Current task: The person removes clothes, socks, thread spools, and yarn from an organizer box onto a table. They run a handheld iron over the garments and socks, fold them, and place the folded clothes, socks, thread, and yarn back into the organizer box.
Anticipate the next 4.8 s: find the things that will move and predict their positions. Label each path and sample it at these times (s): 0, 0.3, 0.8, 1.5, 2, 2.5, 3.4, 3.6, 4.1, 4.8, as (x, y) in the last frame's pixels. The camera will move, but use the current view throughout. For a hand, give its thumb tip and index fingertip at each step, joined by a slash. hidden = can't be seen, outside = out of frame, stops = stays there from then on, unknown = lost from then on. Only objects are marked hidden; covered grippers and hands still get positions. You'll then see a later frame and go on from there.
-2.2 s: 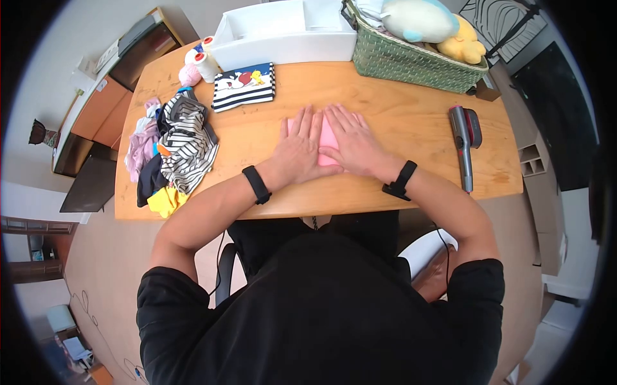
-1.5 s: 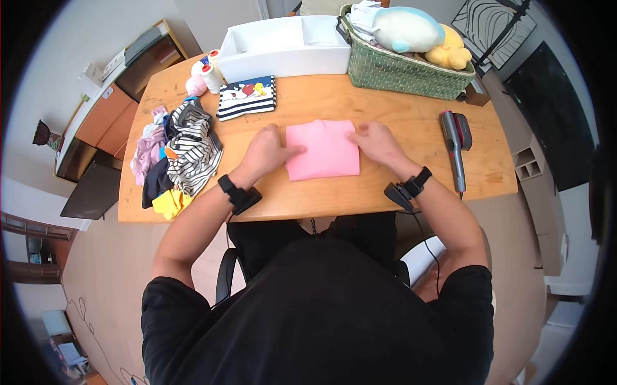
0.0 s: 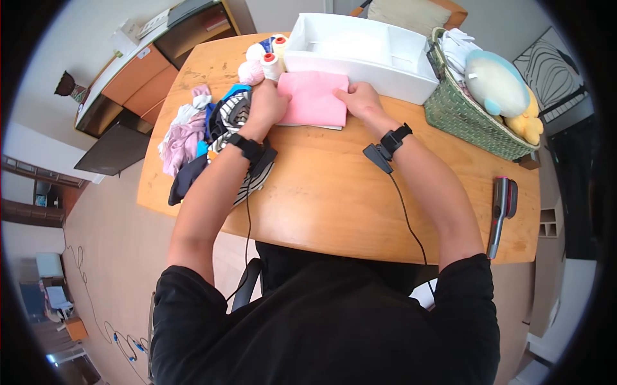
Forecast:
folded pink garment: (312, 99) (350, 130) stops
black and white striped garment: (234, 130) (234, 130) (246, 142) (182, 89) (253, 127) (254, 136) (242, 177) (242, 169) (242, 145) (242, 145)
navy T-shirt with bear print: (187, 179) (187, 179) (187, 179) (187, 179) (194, 178) (202, 176) (164, 134) (172, 162) (304, 153) (376, 216)
left hand: (289, 95)/(277, 87) (282, 162)/(275, 147) (230, 156)/(222, 151) (167, 89)/(165, 86) (244, 172)/(245, 162) (185, 180)/(180, 170) (62, 94)/(71, 99) (90, 92)/(98, 97) (243, 33)/(236, 45) (334, 215)/(340, 197)
right hand: (334, 90)/(342, 102) (363, 167)/(371, 163) (381, 233)/(387, 227) (383, 232)/(389, 227) (383, 230)/(388, 227) (385, 229)/(389, 227) (240, 180)/(241, 131) (216, 179)/(211, 145) (343, 203)/(338, 172) (414, 244)/(424, 226)

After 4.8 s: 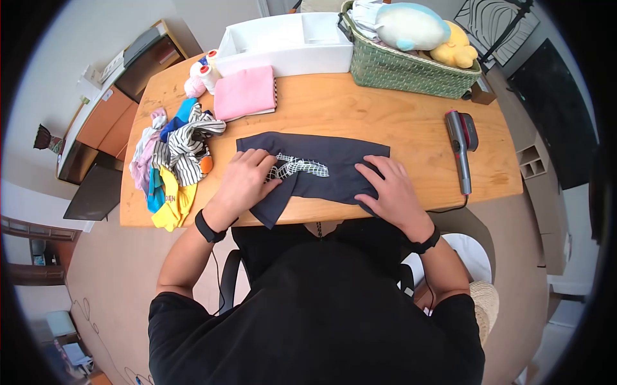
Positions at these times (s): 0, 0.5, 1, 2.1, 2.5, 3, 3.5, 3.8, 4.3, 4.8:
navy T-shirt with bear print: (310, 169) (311, 173) (315, 173) (324, 184) (321, 180) (317, 179) (318, 179) (317, 179) (318, 185) (325, 184)
left hand: (276, 181)/(275, 162) (279, 200)/(272, 180) (256, 149)/(257, 143) (260, 146)/(255, 140) (259, 138)/(252, 136) (270, 159)/(261, 129) (283, 209)/(265, 156) (280, 218)/(262, 163) (279, 232)/(260, 181) (321, 138)/(306, 127)
right hand: (363, 191)/(366, 168) (389, 134)/(389, 135) (390, 125)/(393, 122) (366, 98)/(371, 93) (357, 94)/(363, 90) (338, 165)/(343, 124) (353, 188)/(361, 143) (364, 193)/(370, 150) (373, 208)/(383, 164) (437, 156)/(449, 137)

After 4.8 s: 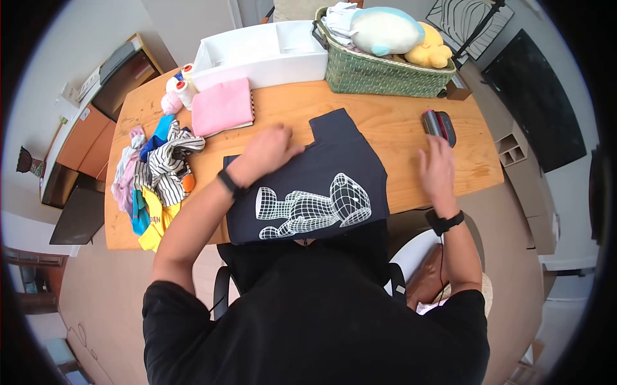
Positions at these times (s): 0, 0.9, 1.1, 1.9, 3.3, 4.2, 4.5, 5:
grey and pink handheld iron: (438, 130) (384, 131) (343, 121) (343, 120) (372, 154) (319, 169) (288, 176) (265, 168)
left hand: (301, 148)/(285, 138) (318, 122)/(302, 114) (316, 120)/(302, 113) (320, 124)/(303, 115) (317, 124)/(302, 115) (258, 198)/(257, 170) (246, 210)/(238, 171) (231, 197)/(230, 169)
right hand: (417, 156)/(427, 137) (393, 147)/(398, 129) (349, 140)/(350, 124) (345, 134)/(349, 123) (372, 177)/(379, 155) (340, 199)/(341, 159) (318, 203)/(310, 164) (295, 193)/(285, 156)

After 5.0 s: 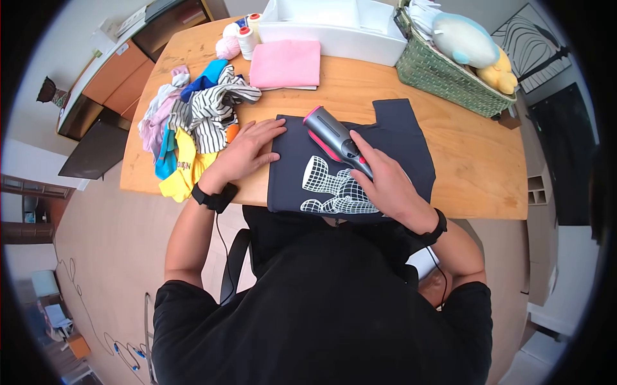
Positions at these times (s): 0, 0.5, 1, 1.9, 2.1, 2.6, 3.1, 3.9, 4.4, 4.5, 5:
navy T-shirt with bear print: (347, 174) (347, 174) (347, 174) (347, 174) (347, 174) (347, 174) (347, 174) (348, 177) (353, 152) (355, 137) (355, 134)
grey and pink handheld iron: (333, 138) (310, 136) (295, 160) (386, 181) (409, 184) (446, 175) (466, 151) (472, 146) stops
left hand: (279, 158)/(285, 128) (276, 157)/(283, 125) (273, 152)/(282, 125) (278, 159)/(284, 128) (277, 159)/(284, 128) (278, 159)/(284, 128) (277, 159)/(284, 127) (286, 132)/(286, 115) (285, 86)/(281, 77) (287, 74)/(284, 64) (320, 211)/(316, 158)
right hand: (355, 172)/(355, 131) (337, 169)/(333, 130) (329, 194)/(321, 153) (394, 223)/(405, 184) (411, 225)/(426, 189) (444, 206)/(460, 182) (471, 169)/(469, 159) (429, 159)/(437, 152) (433, 113)/(438, 111) (429, 105)/(436, 102) (391, 196)/(402, 158)

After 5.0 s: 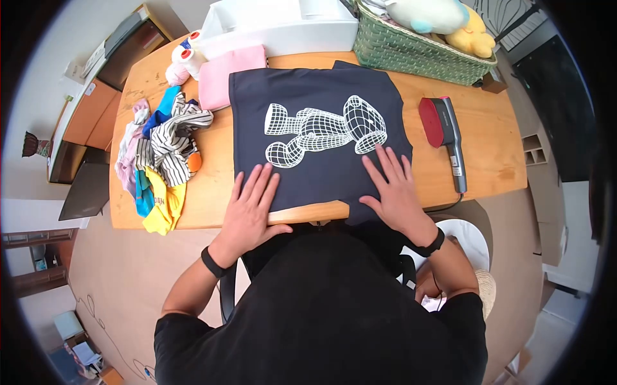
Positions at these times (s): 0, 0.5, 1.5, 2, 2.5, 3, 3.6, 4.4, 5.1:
grey and pink handheld iron: (444, 128) (445, 129) (274, 173) (252, 180) (261, 181) (317, 170) (378, 170) (396, 173) (382, 176)
left hand: (290, 225)/(275, 173) (258, 211)/(250, 185) (241, 196)/(237, 184) (240, 196)/(236, 182) stops
right hand: (365, 196)/(370, 154) (455, 158)/(469, 138) (311, 205)/(292, 163) (293, 212)/(269, 174) (296, 218)/(275, 179) (347, 209)/(337, 165) (388, 209)/(393, 168) (402, 212)/(411, 173) (392, 218)/(395, 178)

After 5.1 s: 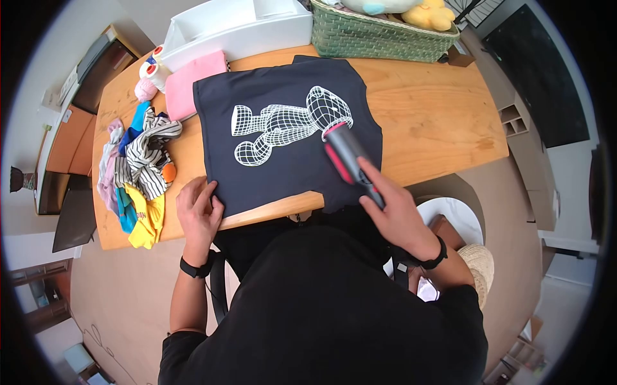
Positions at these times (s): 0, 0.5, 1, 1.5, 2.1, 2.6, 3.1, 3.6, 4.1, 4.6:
navy T-shirt with bear print: (286, 132) (286, 132) (288, 124) (290, 117) (291, 117) (291, 117) (291, 117) (291, 117) (291, 117) (294, 159)
grey and pink handheld iron: (345, 157) (408, 151) (411, 156) (368, 169) (363, 171) (400, 168) (436, 122) (437, 111) stops
left hand: (214, 198)/(214, 184) (293, 158)/(297, 140) unknown
right hand: (366, 200)/(362, 158) (411, 187)/(422, 150) (411, 195)/(423, 159) (376, 212)/(381, 171) (373, 217)/(374, 176) (399, 207)/(410, 169) (443, 145)/(451, 123) (448, 128)/(446, 120) (370, 199)/(356, 181) (389, 225)/(376, 219)

